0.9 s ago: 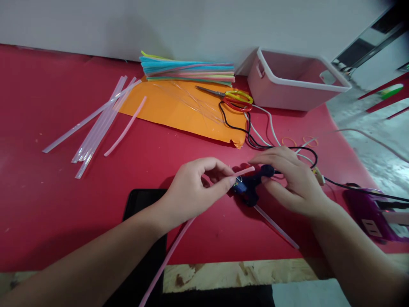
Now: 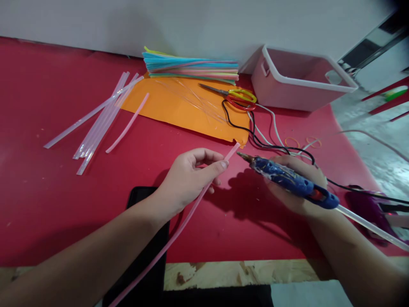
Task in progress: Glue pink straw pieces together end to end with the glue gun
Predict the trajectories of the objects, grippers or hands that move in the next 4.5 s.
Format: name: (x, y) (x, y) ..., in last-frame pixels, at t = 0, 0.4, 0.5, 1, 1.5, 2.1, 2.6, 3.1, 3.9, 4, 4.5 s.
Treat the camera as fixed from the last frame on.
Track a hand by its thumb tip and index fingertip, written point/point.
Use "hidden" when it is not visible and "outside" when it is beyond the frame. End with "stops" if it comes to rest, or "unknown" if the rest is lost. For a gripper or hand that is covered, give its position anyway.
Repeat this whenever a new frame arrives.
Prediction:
long pink straw strand: (184, 225) (184, 223) (183, 224) (183, 227) (183, 229) (182, 230) (182, 229) (184, 230) (191, 221) (192, 221) (197, 222)
blue hot glue gun: (291, 180) (282, 182) (281, 183) (283, 183) (285, 184) (288, 183) (289, 181) (292, 179) (296, 180) (289, 183) (282, 185)
left hand: (230, 163)/(221, 166) (233, 165)/(224, 167) (234, 166)/(225, 168) (235, 166)/(226, 169) (235, 168)/(226, 170) (236, 169)/(227, 172) (237, 170)/(226, 171) (236, 169)/(226, 170) (232, 164)/(221, 163) (232, 163)/(218, 160) (240, 165)/(220, 162)

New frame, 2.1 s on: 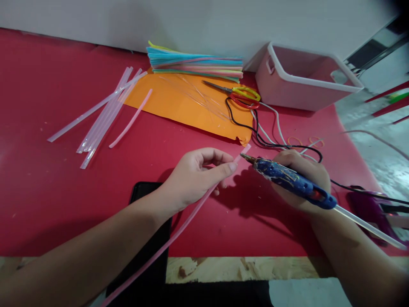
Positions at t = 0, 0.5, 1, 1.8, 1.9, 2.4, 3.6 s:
long pink straw strand: (185, 224) (185, 224) (187, 224) (194, 215) (196, 216) (200, 216) (202, 220)
blue hot glue gun: (291, 180) (293, 179) (296, 177) (300, 177) (293, 180) (286, 182) (293, 176)
left hand: (240, 166)/(231, 168) (241, 166)/(230, 167) (240, 165)/(230, 167) (236, 161)/(224, 160) (236, 160)/(222, 157) (244, 161)/(224, 158) (240, 164)/(219, 162)

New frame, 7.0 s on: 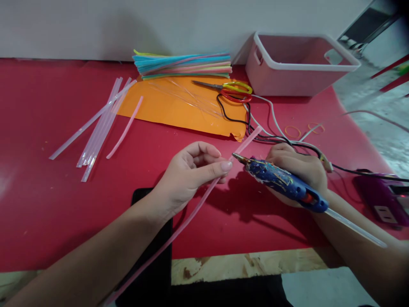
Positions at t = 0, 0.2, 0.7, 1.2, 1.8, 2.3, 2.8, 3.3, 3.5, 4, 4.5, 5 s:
blue hot glue gun: (282, 182) (282, 182) (284, 178) (282, 182) (300, 166) (330, 117) (305, 153) (286, 181) (284, 182) (281, 182) (282, 183) (284, 179)
left hand: (233, 166)/(215, 159) (234, 165)/(214, 160) (233, 163)/(212, 158) (231, 162)/(211, 158) (232, 163)/(211, 159) (227, 158)/(208, 156) (227, 160)/(209, 157) (229, 161)/(208, 160) (229, 163)/(208, 158) stops
right hand: (263, 180)/(263, 179) (264, 180)/(263, 178) (263, 179)/(267, 179) (263, 179)/(266, 180) (267, 169)/(272, 168) (289, 158)/(295, 132) unknown

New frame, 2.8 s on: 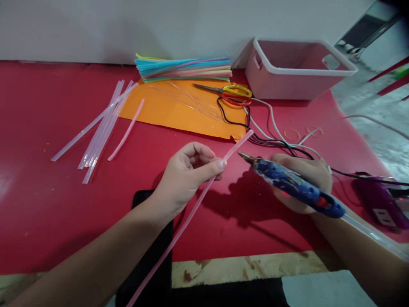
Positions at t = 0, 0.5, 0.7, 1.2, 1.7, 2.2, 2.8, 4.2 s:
blue hot glue gun: (305, 156) (285, 184) (284, 185) (281, 185) (282, 186) (284, 182) (286, 177) (279, 183)

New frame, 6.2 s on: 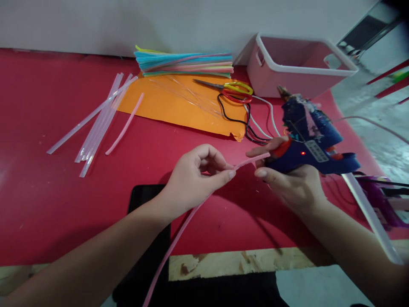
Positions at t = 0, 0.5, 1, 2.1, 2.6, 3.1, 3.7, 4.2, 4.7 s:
long pink straw strand: (187, 221) (186, 224) (186, 224) (206, 226) (207, 226) (195, 229) (182, 236) (168, 237) (176, 236)
blue hot glue gun: (310, 142) (303, 148) (319, 137) (324, 142) hidden hidden (290, 185) (292, 182) (293, 181)
left hand: (242, 173)/(221, 169) (242, 178)/(232, 176) (242, 176)/(227, 175) (239, 181)/(231, 172) (238, 183)/(228, 172) (233, 170)/(218, 155) (233, 170)/(216, 161) stops
right hand: (254, 168)/(266, 152) (244, 173)/(257, 162) (258, 160)/(269, 145) (258, 161)/(273, 149) unknown

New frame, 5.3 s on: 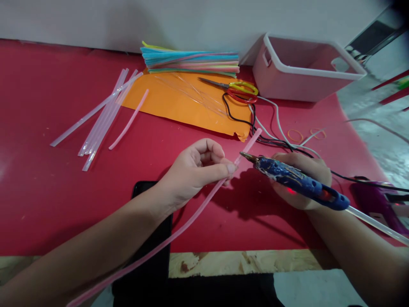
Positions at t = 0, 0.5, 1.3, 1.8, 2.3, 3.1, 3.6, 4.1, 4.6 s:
long pink straw strand: (181, 230) (180, 231) (173, 233) (171, 233) (173, 233) (182, 224) (183, 222) (182, 224) (178, 222)
blue hot glue gun: (298, 181) (299, 180) (297, 176) (297, 174) (300, 168) (299, 172) (293, 177) (283, 178) (281, 178)
left hand: (235, 167)/(219, 160) (236, 168)/(218, 161) (234, 168)/(217, 161) (234, 170)/(218, 162) (233, 172)/(219, 167) (226, 163)/(223, 155) (234, 157)/(225, 155) stops
right hand: (269, 179)/(270, 175) (272, 177)/(272, 173) (273, 175)/(272, 172) (273, 173)/(272, 171) (274, 166)/(277, 165) (270, 172)/(276, 168) (266, 176)/(273, 172) (260, 181)/(264, 173) (261, 182)/(267, 175)

